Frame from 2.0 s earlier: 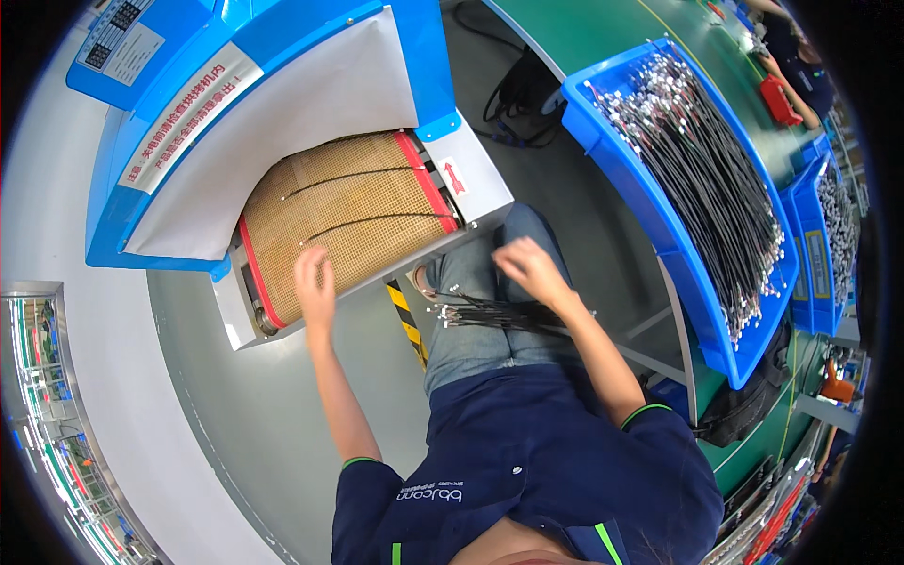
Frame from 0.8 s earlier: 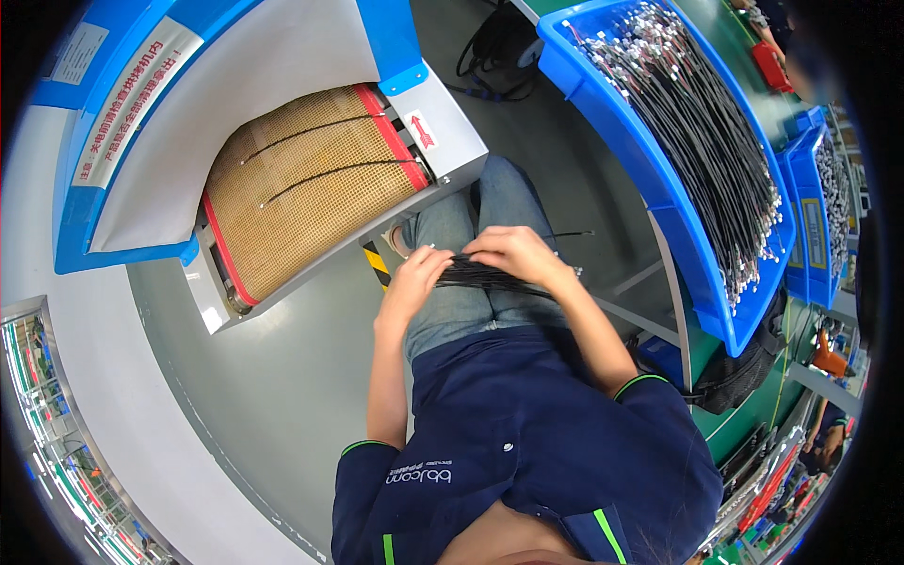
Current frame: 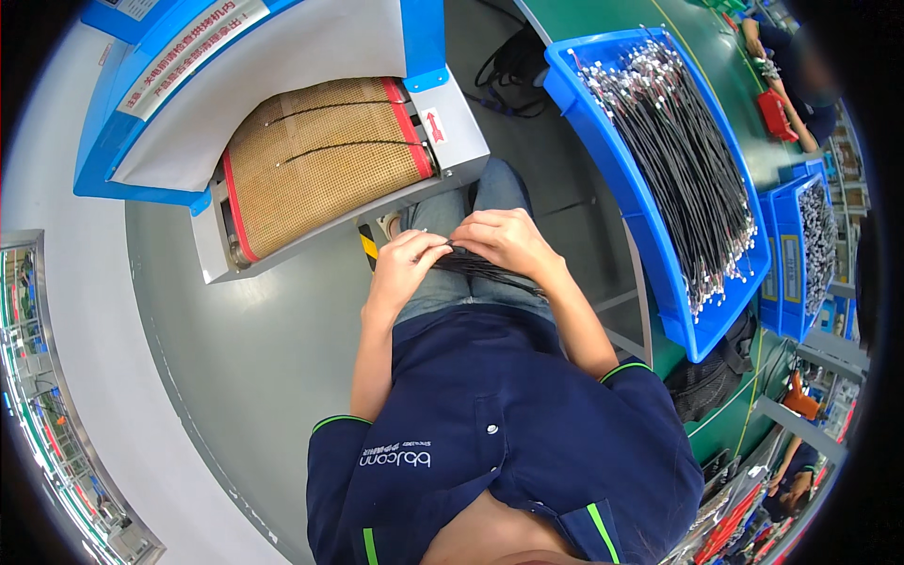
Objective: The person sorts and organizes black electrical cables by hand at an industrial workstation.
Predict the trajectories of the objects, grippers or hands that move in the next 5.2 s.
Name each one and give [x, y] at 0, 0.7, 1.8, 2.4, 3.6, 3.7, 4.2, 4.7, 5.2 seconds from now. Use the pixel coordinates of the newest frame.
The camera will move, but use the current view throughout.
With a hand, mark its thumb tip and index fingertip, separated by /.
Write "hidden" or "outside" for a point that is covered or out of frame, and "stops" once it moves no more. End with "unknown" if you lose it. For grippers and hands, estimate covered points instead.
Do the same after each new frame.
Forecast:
black cable with white connectors: [506, 237] [515, 173] [459, 139] [457, 142] [383, 150] [374, 152] [361, 133] stops
left hand: [446, 249]/[442, 239] [446, 228]/[445, 217] [340, 225]/[337, 219] [342, 234]/[339, 229] [304, 204]/[302, 200] [299, 199]/[297, 195] [297, 193]/[292, 179] [401, 254]/[402, 239] [415, 269]/[416, 254]
right hand: [460, 243]/[460, 234] [462, 223]/[462, 215] [526, 191]/[527, 182] [524, 188]/[527, 181] [462, 187]/[465, 180] [451, 184]/[455, 178] [456, 194]/[456, 184] [479, 261]/[484, 255] [486, 248]/[490, 245]

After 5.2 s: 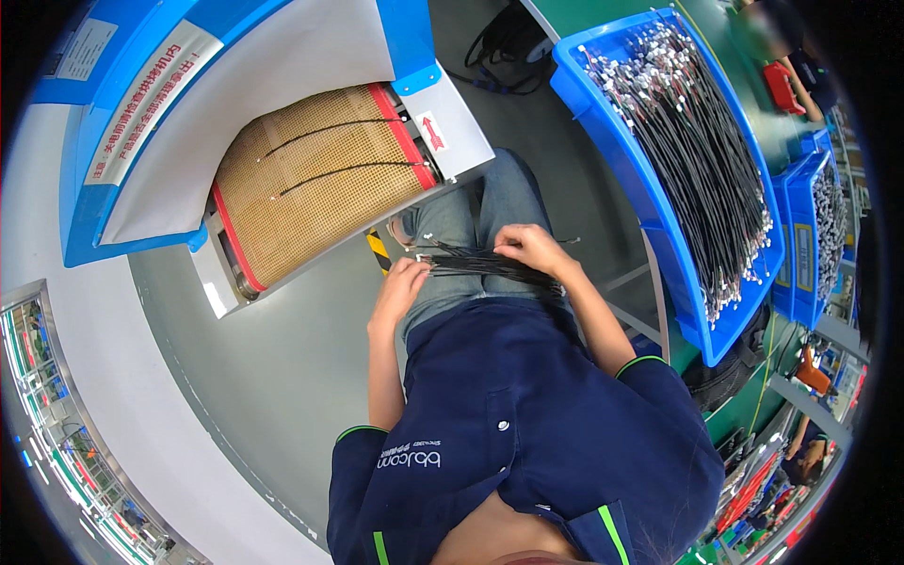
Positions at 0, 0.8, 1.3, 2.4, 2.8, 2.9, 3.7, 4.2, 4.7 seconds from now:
bundle of black cables: [489, 264] [492, 277] [502, 306] stops
black cable with white connectors: hidden hidden hidden [504, 280] [502, 272] [502, 272] [500, 273] [499, 265] [492, 254]
left hand: [427, 275]/[426, 259] [383, 482]/[397, 478] [391, 467]/[404, 469] [387, 534]/[411, 541] [386, 530]/[406, 522] [385, 530]/[404, 520] [404, 540]/[427, 515] [422, 282]/[418, 275] [424, 276]/[423, 274]
right hand: [497, 249]/[501, 245] [481, 277]/[465, 256] [494, 304]/[476, 291] [502, 283]/[500, 276] [502, 277]/[499, 268] [502, 277]/[500, 268] [502, 279]/[499, 270] [522, 269]/[515, 254] [537, 255]/[531, 240]

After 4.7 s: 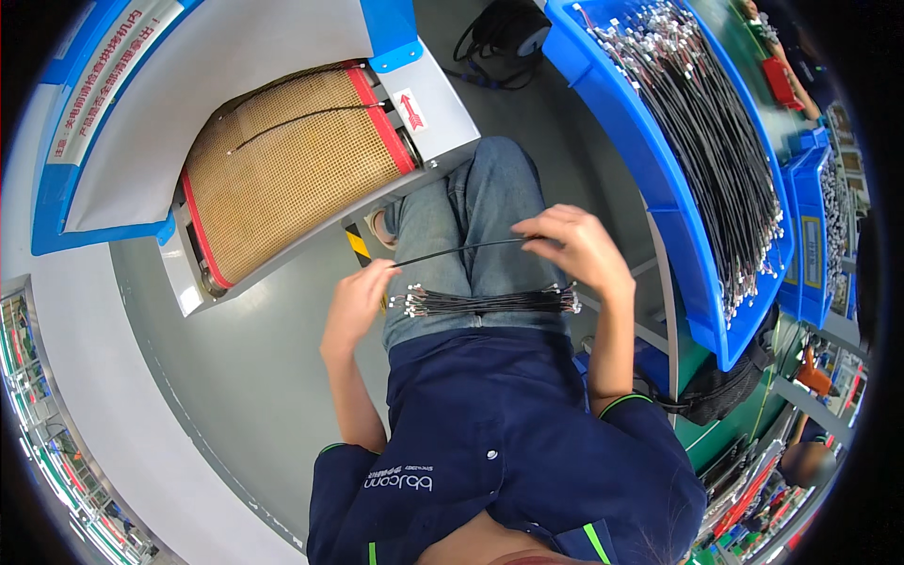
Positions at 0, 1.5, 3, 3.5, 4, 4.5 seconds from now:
black cable with white connectors: [477, 246] [505, 251] [506, 252] [505, 245] [488, 234] [449, 219]
left hand: [400, 272]/[400, 269] [447, 268]/[444, 254] [442, 264]/[441, 258] [430, 260]/[429, 253] [394, 254]/[393, 250] [339, 265]/[335, 260]
right hand: [529, 247]/[522, 230] [477, 261]/[471, 250] [468, 260]/[468, 250] [471, 255]/[466, 244] [491, 237]/[494, 229] [522, 226]/[522, 216]

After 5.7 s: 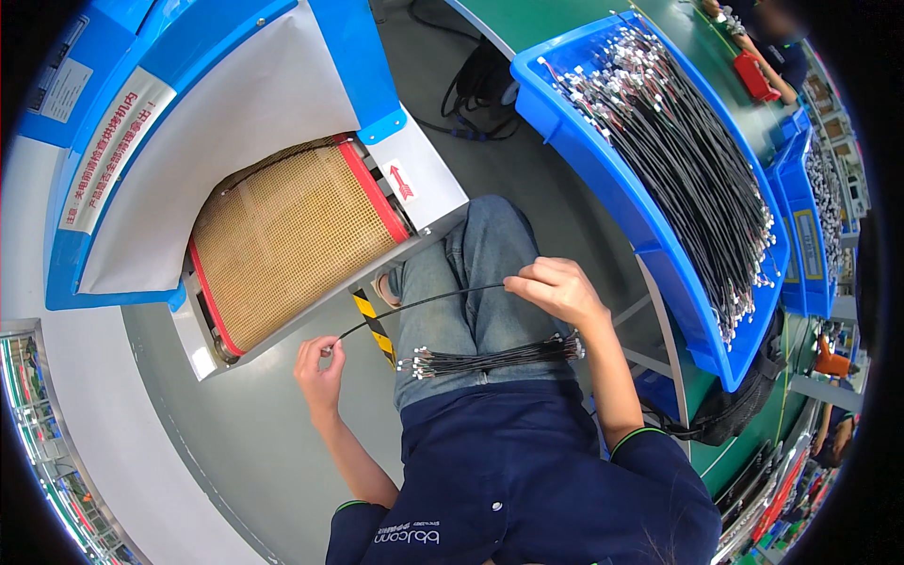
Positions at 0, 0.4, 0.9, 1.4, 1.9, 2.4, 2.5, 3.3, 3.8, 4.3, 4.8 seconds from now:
black cable with white connectors: [436, 295] [434, 303] [435, 309] [405, 313] [315, 261] [328, 237] stops
black cable with white connectors: hidden hidden hidden hidden hidden hidden hidden [494, 302] [502, 292] [514, 298] [514, 297]
left hand: [338, 342]/[333, 339] [338, 343]/[333, 341] [336, 343]/[332, 339] [317, 329]/[312, 325] [260, 271]/[255, 265] [357, 327]/[358, 313] [374, 329]/[377, 316] [407, 322]/[404, 312] [429, 322]/[433, 326] [443, 326]/[437, 316] [440, 320]/[435, 313]
right hand: [515, 286]/[516, 278] [511, 283]/[513, 274] [512, 288]/[516, 280] [502, 289]/[508, 283] [399, 234]/[398, 224] [502, 360]/[500, 347] [500, 360]/[501, 350] [496, 307]/[494, 298] [469, 315]/[464, 306] [458, 321]/[459, 311] [456, 321]/[457, 311]

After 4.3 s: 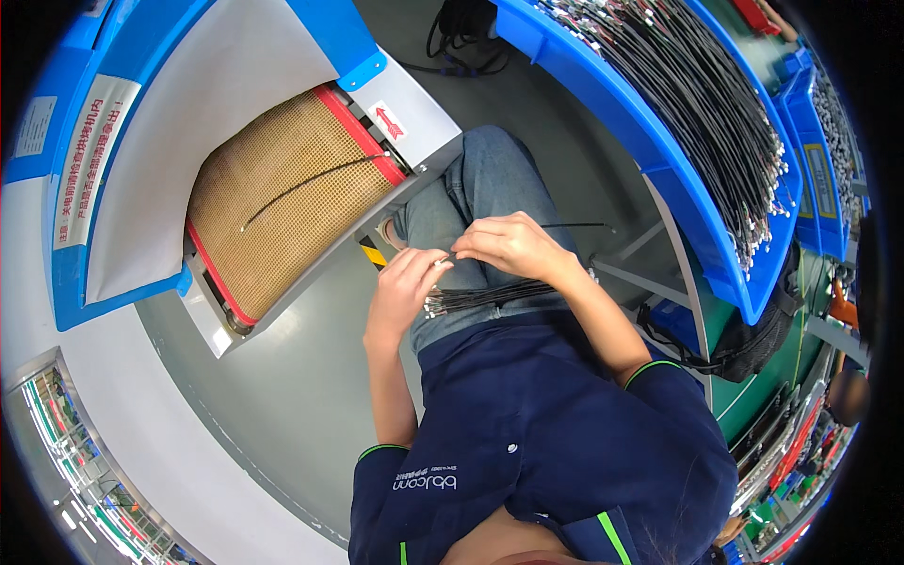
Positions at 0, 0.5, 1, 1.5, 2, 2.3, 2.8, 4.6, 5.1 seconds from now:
bundle of black cables: [500, 294] [500, 294] [500, 294] [500, 294] [500, 294] [500, 294] [500, 294] [500, 294] [500, 263]
black cable with white connectors: [520, 229] [520, 229] [515, 233] [503, 228] [461, 216] [435, 225] [435, 228] [300, 180] [300, 180]
left hand: [450, 264]/[443, 255] [446, 259]/[440, 252] [443, 257]/[443, 250] [424, 252]/[423, 246] [364, 262]/[360, 257] [336, 275]/[331, 271] [329, 276]/[324, 273] [335, 260]/[330, 249] [454, 278]/[450, 261]
right hand: [465, 257]/[464, 247] [462, 258]/[462, 247] [463, 255]/[463, 244] [480, 242]/[475, 229] [507, 213]/[506, 204] [516, 203]/[513, 195] [517, 203]/[518, 196] [488, 264]/[481, 242] [499, 268]/[499, 256]

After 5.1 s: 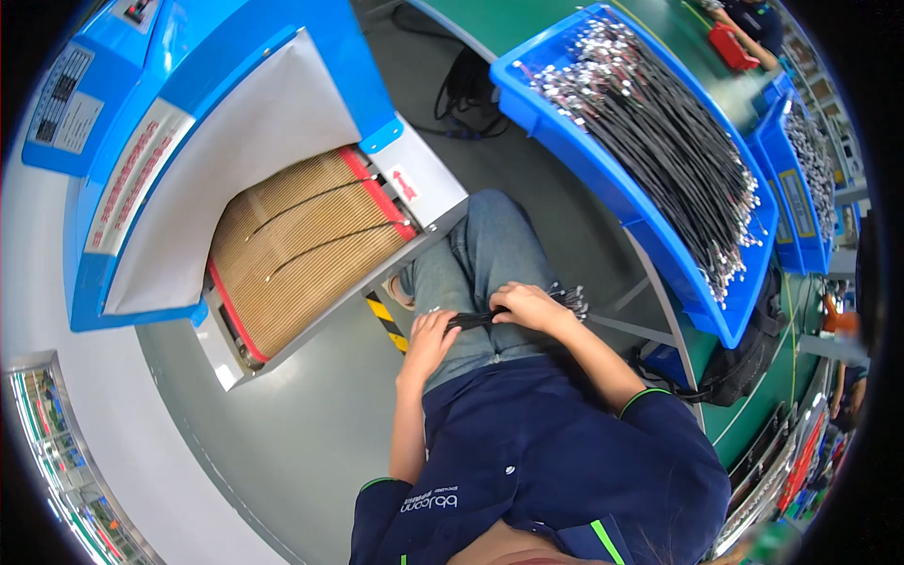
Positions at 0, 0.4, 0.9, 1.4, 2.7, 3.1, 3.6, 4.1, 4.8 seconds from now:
black cable with white connectors: hidden hidden [516, 279] [525, 276] [529, 280] [474, 276] [459, 279] [450, 284] [443, 296]
left hand: [457, 328]/[453, 313] [447, 322]/[445, 311] [440, 306]/[442, 301] [452, 302]/[448, 291] [448, 308]/[448, 301] [385, 315]/[382, 310] [367, 318]/[363, 314] [358, 325]/[355, 321] [348, 329]/[344, 324]
right hand: [499, 319]/[498, 308] [498, 310]/[502, 303] [499, 291]/[493, 284] [478, 296]/[476, 288] [481, 299]/[481, 290] [533, 268]/[533, 259] [533, 261]/[533, 254] [530, 263]/[531, 256] [525, 280]/[530, 274]

